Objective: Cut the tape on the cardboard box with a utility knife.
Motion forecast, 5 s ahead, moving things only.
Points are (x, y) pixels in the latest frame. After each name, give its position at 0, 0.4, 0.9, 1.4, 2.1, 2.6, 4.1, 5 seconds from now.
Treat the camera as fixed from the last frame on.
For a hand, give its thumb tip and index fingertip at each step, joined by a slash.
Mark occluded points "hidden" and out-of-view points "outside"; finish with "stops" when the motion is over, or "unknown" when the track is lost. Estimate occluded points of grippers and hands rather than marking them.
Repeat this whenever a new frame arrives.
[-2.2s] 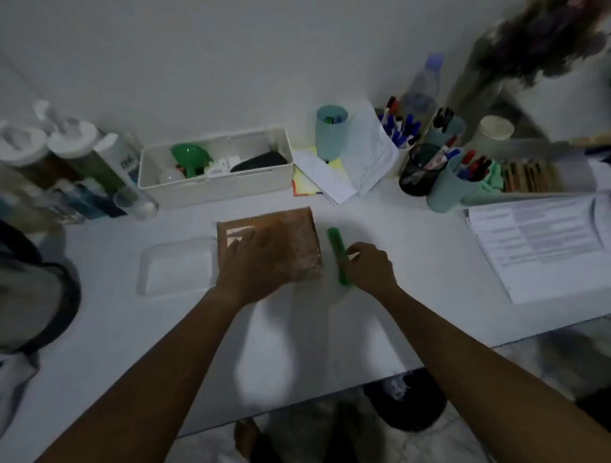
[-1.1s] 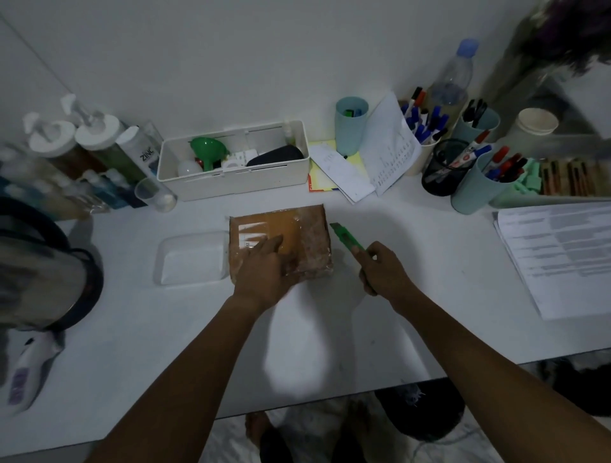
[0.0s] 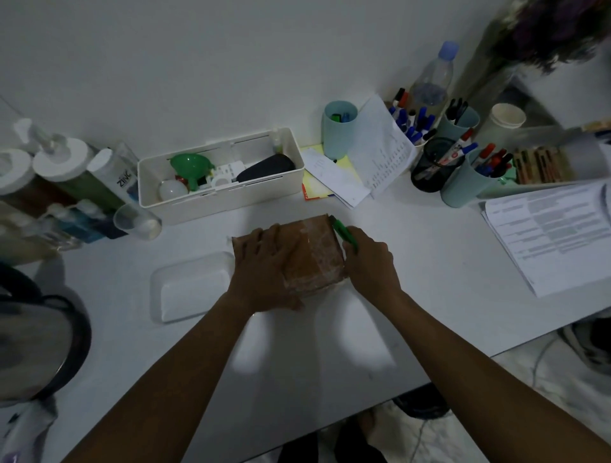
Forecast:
brown cardboard box: (290, 256) (291, 256) (290, 256) (293, 258) (298, 270) (297, 271) (313, 282) (329, 294)
green utility knife: (347, 236) (343, 228) (340, 228) (354, 253) (375, 278) (376, 281) (366, 244) (366, 255)
left hand: (302, 308)/(295, 236) (296, 301)/(294, 237) (298, 299)/(294, 238) (307, 293)/(294, 238) (312, 309)/(295, 247) (313, 302)/(296, 246) (324, 238)/(325, 228) (319, 235)/(318, 237)
right hand: (349, 239)/(346, 227) (348, 234)/(345, 226) (346, 237)/(344, 239) (362, 262)/(359, 263) (382, 283)/(374, 269) (388, 285)/(378, 283) (378, 248)/(365, 234) (380, 269)/(373, 264)

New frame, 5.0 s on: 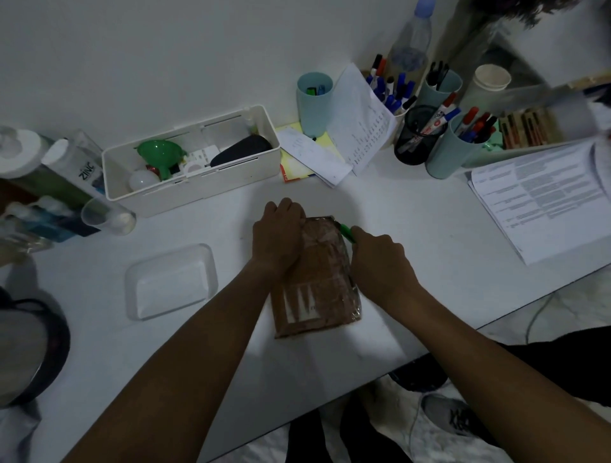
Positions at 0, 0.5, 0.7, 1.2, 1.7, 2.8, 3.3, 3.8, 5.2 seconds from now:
brown cardboard box: (312, 277) (311, 283) (313, 284) (312, 280) (310, 280) (309, 268) (307, 262) (307, 263) (314, 261)
green utility knife: (347, 233) (347, 245) (347, 245) (341, 239) (344, 247) (351, 259) (364, 279) (373, 273) (383, 236)
left hand: (298, 217)/(297, 219) (296, 225)/(296, 224) (295, 226)/(295, 225) (289, 223)/(291, 226) (292, 221)/(292, 224) (282, 216)/(281, 219) (277, 209)/(278, 210) (266, 220)/(263, 217) (332, 218)/(336, 221)
right hand: (362, 247)/(355, 242) (354, 273)/(355, 244) (356, 274)/(353, 251) (352, 264)/(346, 236) (345, 277)/(351, 239) (364, 280)/(356, 250) (393, 305)/(370, 277) (387, 286)/(374, 263) (394, 244)/(384, 224)

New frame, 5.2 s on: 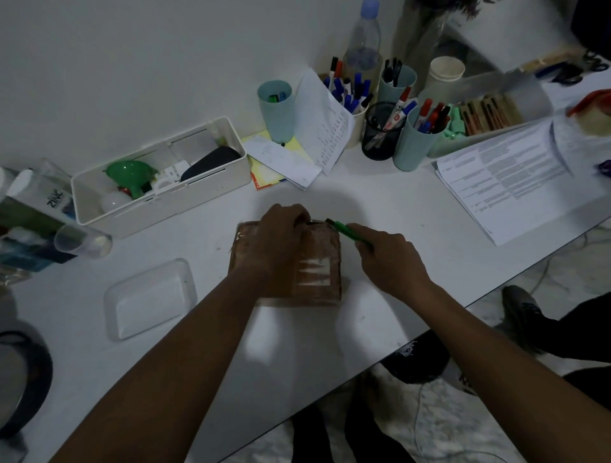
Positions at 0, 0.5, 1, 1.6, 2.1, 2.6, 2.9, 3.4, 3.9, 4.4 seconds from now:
brown cardboard box: (287, 263) (287, 264) (279, 262) (281, 266) (275, 268) (268, 262) (270, 261) (274, 263) (269, 259) (272, 263)
green utility knife: (350, 233) (353, 233) (356, 251) (349, 258) (342, 246) (342, 254) (348, 263) (350, 266) (343, 280) (347, 273)
left hand: (301, 220)/(305, 223) (305, 219)/(309, 224) (305, 225)/(307, 225) (295, 225)/(302, 229) (298, 227)/(304, 233) (306, 235)/(307, 234) (300, 235)/(306, 234) (298, 228)/(305, 232) (296, 233)/(305, 234) (309, 238)/(309, 235)
right hand: (361, 239)/(350, 220) (363, 238)/(351, 222) (364, 256)/(359, 258) (360, 262)/(347, 259) (358, 244)/(343, 233) (365, 249)/(350, 243) (364, 261)/(350, 253) (363, 268)/(348, 256) (358, 282)/(342, 275) (358, 269)/(345, 257)

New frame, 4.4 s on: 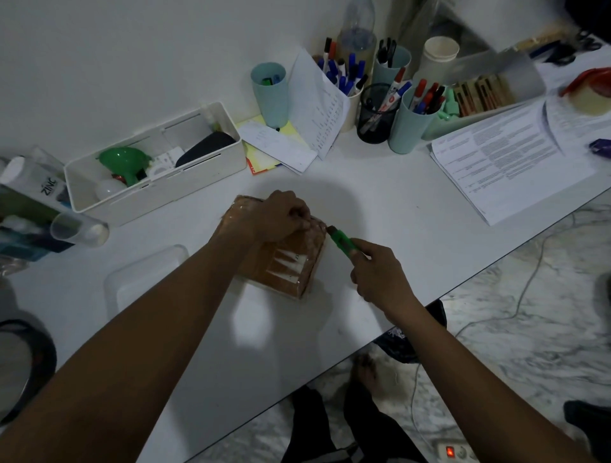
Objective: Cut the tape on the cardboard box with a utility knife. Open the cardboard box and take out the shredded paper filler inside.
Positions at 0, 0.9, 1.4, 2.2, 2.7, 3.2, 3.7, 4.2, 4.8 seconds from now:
brown cardboard box: (270, 246) (268, 247) (265, 254) (246, 261) (240, 264) (222, 263) (219, 250) (215, 247) (226, 246)
green utility knife: (346, 244) (352, 230) (348, 228) (312, 247) stops
left hand: (307, 220)/(306, 218) (305, 230)/(306, 219) (323, 270)/(304, 228) (292, 302)/(288, 268) (223, 293)/(226, 281) (168, 234)/(172, 223) (177, 214)/(194, 239) (175, 212)/(190, 239) (187, 227)/(185, 226)
right hand: (356, 249)/(343, 238) (353, 230)/(358, 251) (348, 238)/(339, 234) (266, 203)/(261, 196) (301, 235)/(301, 224) (281, 228)/(286, 195) (264, 195)/(273, 170) (270, 233)/(267, 232) (272, 199)/(269, 192)

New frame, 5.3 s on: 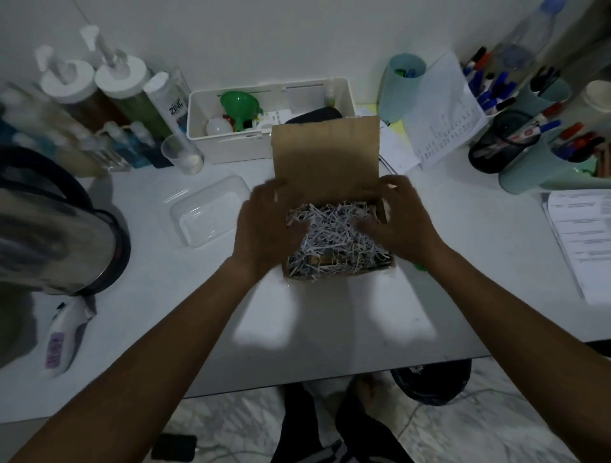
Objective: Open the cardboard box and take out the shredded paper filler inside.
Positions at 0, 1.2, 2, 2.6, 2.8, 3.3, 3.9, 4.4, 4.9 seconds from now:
white shredded paper filler: (335, 239) (330, 223) (333, 228) (334, 223) (332, 217) (340, 227) (338, 288) (335, 271) (340, 277)
left hand: (305, 219)/(299, 192) (322, 231)/(317, 211) (315, 227)/(330, 199) (323, 237)/(322, 221) (324, 233)/(322, 212) (330, 259)/(340, 215) (331, 315)/(338, 279) (327, 302)/(321, 259) (329, 298)/(326, 266)
right hand: (353, 220)/(361, 186) (335, 230)/(326, 205) (341, 231)/(328, 211) (337, 225)/(339, 220) (339, 225)/(337, 213) (354, 253)/(343, 227) (350, 305)/(340, 283) (350, 296)/(342, 252) (359, 288)/(358, 256)

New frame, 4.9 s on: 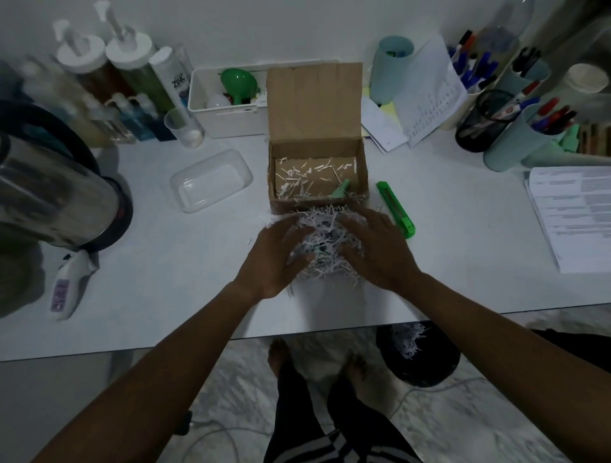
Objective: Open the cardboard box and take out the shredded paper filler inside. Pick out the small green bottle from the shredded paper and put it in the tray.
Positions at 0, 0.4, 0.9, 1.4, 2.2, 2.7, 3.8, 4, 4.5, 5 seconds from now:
small green bottle: (341, 189) (341, 189) hidden hidden (308, 135) (342, 228) (354, 215) (361, 217) (342, 236) (346, 223)
left hand: (312, 254)/(311, 227) (314, 231)/(311, 207) (310, 187)/(310, 181) (301, 179)/(309, 156) (308, 163)/(307, 166) (310, 236)/(316, 231) (307, 257)/(293, 241) (305, 258)/(292, 244) (294, 255)/(296, 245) (297, 242)/(297, 234)
right hand: (340, 246)/(340, 218) (341, 219)/(343, 203) (324, 193)/(327, 169) (322, 192)/(316, 152) (318, 169)/(316, 166) (342, 243)/(328, 233) (349, 220)/(345, 215) (349, 219)/(348, 219) (329, 237)/(326, 232) (337, 227)/(333, 226)

